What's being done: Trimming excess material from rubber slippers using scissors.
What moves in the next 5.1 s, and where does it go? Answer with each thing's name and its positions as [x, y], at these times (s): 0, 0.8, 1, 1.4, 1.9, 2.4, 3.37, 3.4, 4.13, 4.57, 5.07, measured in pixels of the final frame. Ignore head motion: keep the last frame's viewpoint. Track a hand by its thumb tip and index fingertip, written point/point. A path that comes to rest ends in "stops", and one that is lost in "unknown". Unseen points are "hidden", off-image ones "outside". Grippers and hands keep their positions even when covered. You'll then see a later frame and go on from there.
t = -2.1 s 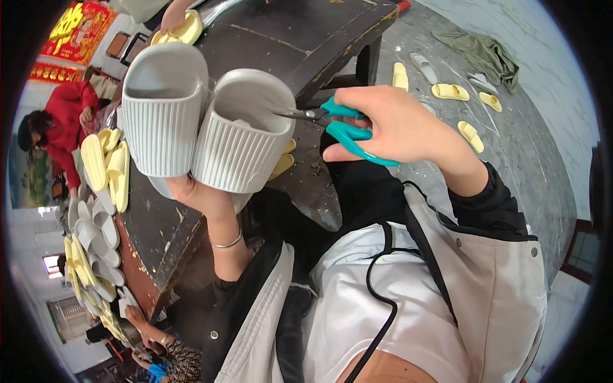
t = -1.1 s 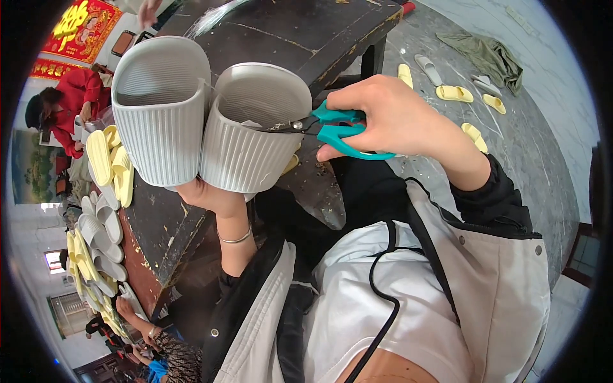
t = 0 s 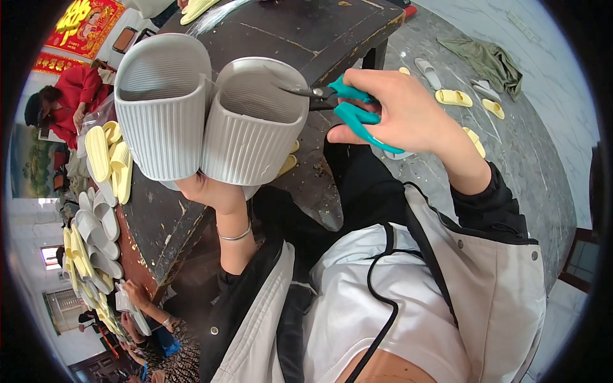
teal-handled scissors: [340, 100] [336, 81] [326, 87] [328, 90] [251, 82] [245, 70] [280, 67] [280, 67] [300, 33] [319, 110] [303, 134]
pair of grey slippers: [206, 117] [218, 125] [220, 136] [239, 145] [235, 135] [221, 143] [243, 151] [243, 150] [244, 146] [247, 138] [234, 147]
left hand: [214, 136]/[185, 124] [227, 123]/[207, 104] [226, 121]/[209, 103] [234, 128]/[226, 118] [228, 106]/[215, 98] [203, 121]/[236, 87] [247, 149]/[260, 115] [246, 149]/[260, 114] [251, 149]/[257, 113] [267, 140]/[259, 116] [243, 127]/[212, 125]
right hand: [337, 135]/[358, 100] [326, 109]/[355, 86] [318, 112]/[346, 91] [319, 115]/[346, 96] [259, 93]/[272, 69] [249, 87]/[265, 63] [308, 74]/[295, 50] [309, 74]/[295, 50] [302, 59]/[321, 31] [293, 130]/[314, 115] [283, 153]/[297, 134]

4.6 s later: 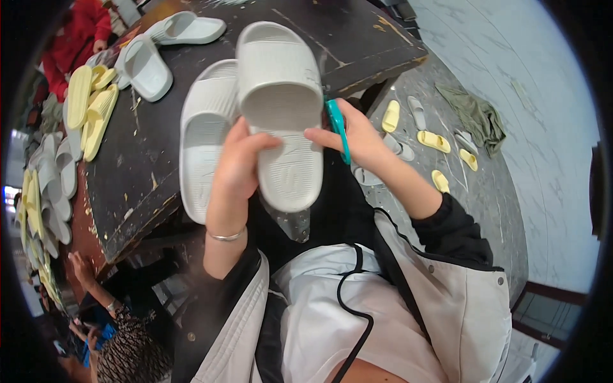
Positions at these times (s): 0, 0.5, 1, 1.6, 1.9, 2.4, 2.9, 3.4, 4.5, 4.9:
teal-handled scissors: [335, 120] [307, 138] [326, 117] [369, 122] [376, 128] [404, 135] [390, 133] [326, 68] [342, 78] [340, 107]
pair of grey slippers: [254, 124] [240, 126] [52, 224] [64, 202] [66, 207] stops
pair of grey slippers: [161, 52] [161, 52] [161, 52] [161, 52] [175, 44] [204, 66] [212, 88] [218, 84] [199, 124] [182, 134]
left hand: [277, 132]/[272, 106] [251, 112]/[219, 98] [40, 231]/[36, 229] [57, 191]/[49, 194] [173, 47]/[166, 39] [190, 56]/[180, 48] [216, 70]/[207, 59] [215, 87]/[201, 64] [209, 146]/[171, 121] [195, 155]/[151, 127]
right hand: [305, 132]/[325, 123] [281, 152]/[300, 137] [307, 119]/[315, 116] [353, 118]/[360, 119] [361, 126]/[369, 126] [392, 132]/[397, 134] [374, 131]/[382, 130] [315, 93]/[347, 55] [336, 116]/[354, 78] [344, 149]/[362, 95]

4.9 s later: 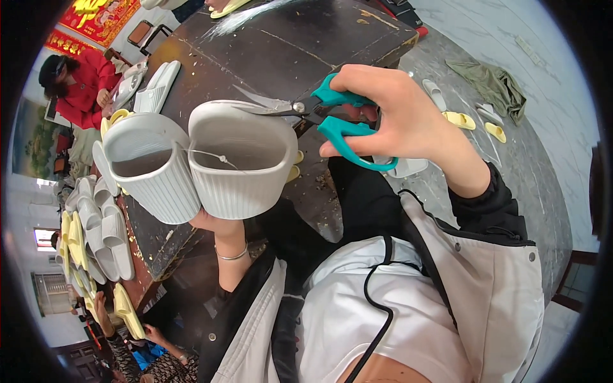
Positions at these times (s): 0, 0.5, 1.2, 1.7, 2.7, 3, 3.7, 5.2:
teal-handled scissors: [318, 113] [407, 150] [428, 175] [392, 173] [407, 187] [419, 180] [413, 183] [413, 186]
pair of grey slippers: [199, 163] [254, 164] [305, 183] [339, 180] [322, 174] [322, 176] [321, 176] [327, 180]
left hand: [213, 178]/[173, 162] [255, 188]/[231, 152] [288, 201]/[299, 168] [345, 183]/[338, 170] [334, 179]/[313, 161] [334, 180]/[312, 162] [335, 182]/[310, 163] [315, 188]/[310, 162]
right hand: [332, 149]/[335, 96] [408, 180]/[426, 138] [417, 199]/[429, 186] [380, 192]/[395, 175] [410, 203]/[429, 187] [414, 201]/[434, 180] [416, 200]/[437, 184] [416, 206]/[435, 182]

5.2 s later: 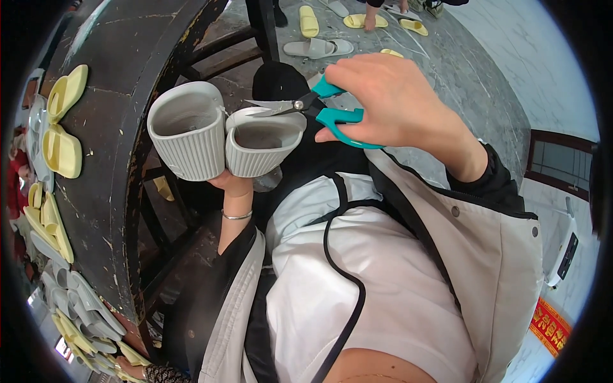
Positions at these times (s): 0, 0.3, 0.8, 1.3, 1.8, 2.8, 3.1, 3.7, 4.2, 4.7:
teal-handled scissors: [314, 106] [313, 104] [314, 61] [282, 41] [294, 20] [303, 23] [329, 34] [303, 36] [291, 44] [287, 44]
pair of grey slippers: [225, 137] [226, 136] [237, 128] [239, 117] [243, 108] [267, 113] [254, 105] [250, 108] [240, 116] [247, 115]
left hand: [206, 158]/[191, 130] [202, 159]/[190, 130] [253, 136]/[224, 119] [263, 131]/[244, 109] [254, 136]/[253, 112] [241, 114]/[231, 105] [233, 96]/[221, 93] [233, 105]/[243, 74] [235, 113]/[224, 68] [239, 114]/[223, 68]
right hand: [328, 130]/[343, 90] [332, 117]/[342, 86] [310, 91]/[337, 56] [258, 65]/[278, 46] [264, 36]/[269, 30] [282, 23]/[285, 38] [304, 34]/[304, 48] [284, 33]/[287, 44] [311, 58]/[312, 26] [310, 56]/[312, 30]

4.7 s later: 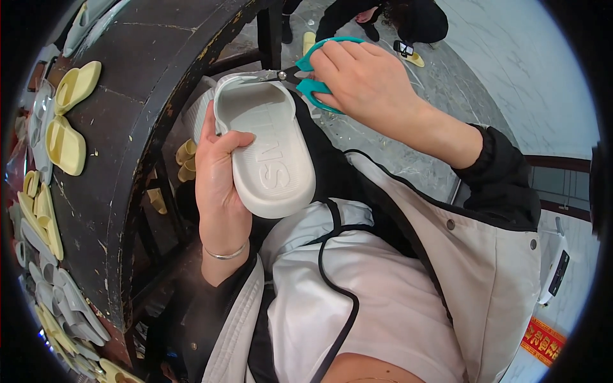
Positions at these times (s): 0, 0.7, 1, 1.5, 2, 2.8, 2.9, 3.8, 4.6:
teal-handled scissors: [299, 75] [309, 90] [303, 90] [302, 76] [303, 72] [321, 60] [319, 65] [354, 84] [281, 5]
pair of grey slippers: [257, 139] [257, 140] [258, 141] [259, 142] [262, 141] [265, 137] [265, 137] [285, 99] [141, 81]
right hand: [318, 88]/[323, 64] [302, 111]/[323, 98] [306, 117]/[323, 105] [320, 88]/[323, 62] [326, 88]/[328, 61] [331, 77]/[348, 46] [330, 83]/[348, 52] [321, 116]/[335, 80] [233, 31]/[246, 1]

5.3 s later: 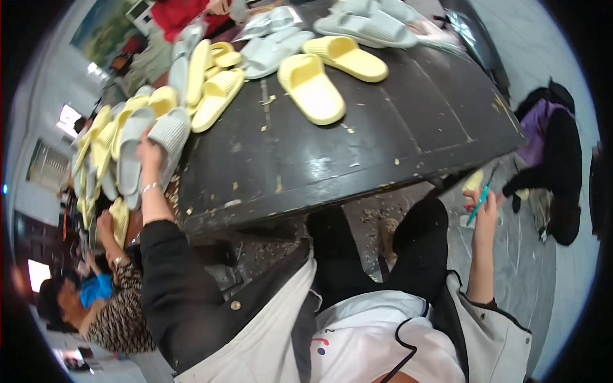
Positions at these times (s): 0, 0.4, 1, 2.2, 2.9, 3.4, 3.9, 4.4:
teal-handled scissors: [481, 199] [477, 202] [493, 231] [523, 149] [505, 166] [501, 193] [502, 196] [513, 189]
pair of grey slippers: [151, 153] [167, 153] stops
pair of yellow slippers: [328, 75] [328, 75] [371, 126] [458, 184] [426, 188] [418, 194] [404, 192] [410, 191]
left hand: [153, 143]/[149, 127] [270, 86]/[268, 77] [373, 115]/[357, 88] [419, 180]/[429, 151] [407, 206]/[420, 183] [403, 216]/[416, 179] [388, 224]/[402, 186] [396, 222]/[409, 185]
right hand: [477, 191]/[475, 191] [472, 195]/[471, 197] [489, 224]/[488, 226] [510, 138]/[505, 129] [487, 187]/[516, 167] [490, 216]/[519, 190] [495, 220]/[520, 196] [507, 208]/[533, 196]

